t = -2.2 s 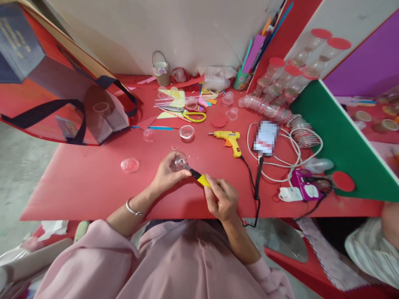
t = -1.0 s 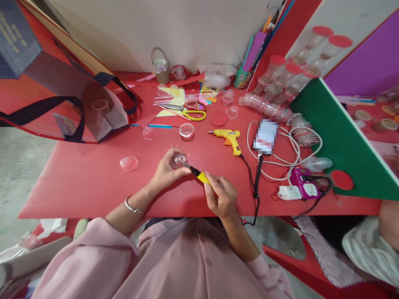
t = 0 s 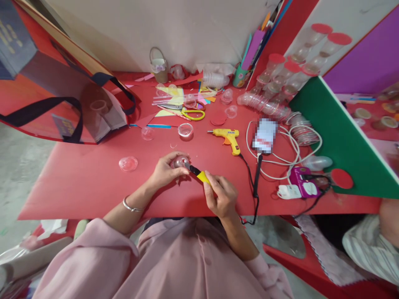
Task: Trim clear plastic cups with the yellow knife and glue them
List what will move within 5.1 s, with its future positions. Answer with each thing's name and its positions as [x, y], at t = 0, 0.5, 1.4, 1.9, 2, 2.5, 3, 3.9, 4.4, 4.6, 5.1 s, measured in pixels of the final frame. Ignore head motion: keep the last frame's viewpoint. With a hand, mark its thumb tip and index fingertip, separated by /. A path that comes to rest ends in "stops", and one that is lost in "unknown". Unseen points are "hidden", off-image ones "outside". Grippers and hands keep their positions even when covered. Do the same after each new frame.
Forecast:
left hand: [192, 171]/[188, 157] [192, 172]/[186, 163] [192, 177]/[185, 158] [191, 174]/[183, 162] [191, 174]/[184, 162] [192, 173]/[183, 162] [191, 175]/[184, 162] [192, 173]/[184, 163] [192, 174]/[183, 161] [192, 174]/[184, 164] [192, 174]/[187, 159]
right hand: [208, 185]/[205, 172] [207, 185]/[205, 172] [207, 185]/[204, 172] [206, 185]/[204, 173] [207, 186]/[204, 173] [207, 186]/[204, 174] [208, 187]/[204, 174] [207, 186]/[204, 173] [207, 186]/[204, 174] [207, 186]/[204, 174] [214, 189]/[215, 174]

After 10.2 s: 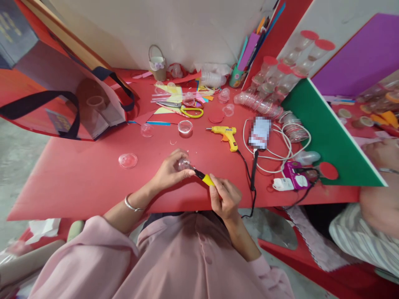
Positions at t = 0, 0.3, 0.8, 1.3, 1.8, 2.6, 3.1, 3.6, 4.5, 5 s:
left hand: [196, 172]/[190, 165] [196, 173]/[189, 163] [197, 174]/[189, 162] [193, 166]/[191, 156] [196, 173]/[191, 156] [196, 171]/[190, 156] [197, 169]/[189, 160] [197, 170]/[190, 156] [196, 170]/[189, 158] [195, 171]/[194, 156]

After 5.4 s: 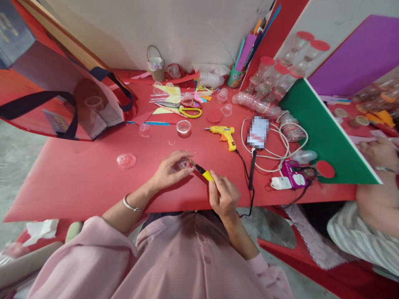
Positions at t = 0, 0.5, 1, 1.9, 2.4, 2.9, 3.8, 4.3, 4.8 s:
left hand: [193, 170]/[192, 156] [193, 169]/[190, 159] [194, 171]/[190, 157] [188, 164]/[190, 154] [188, 165]/[187, 152] stops

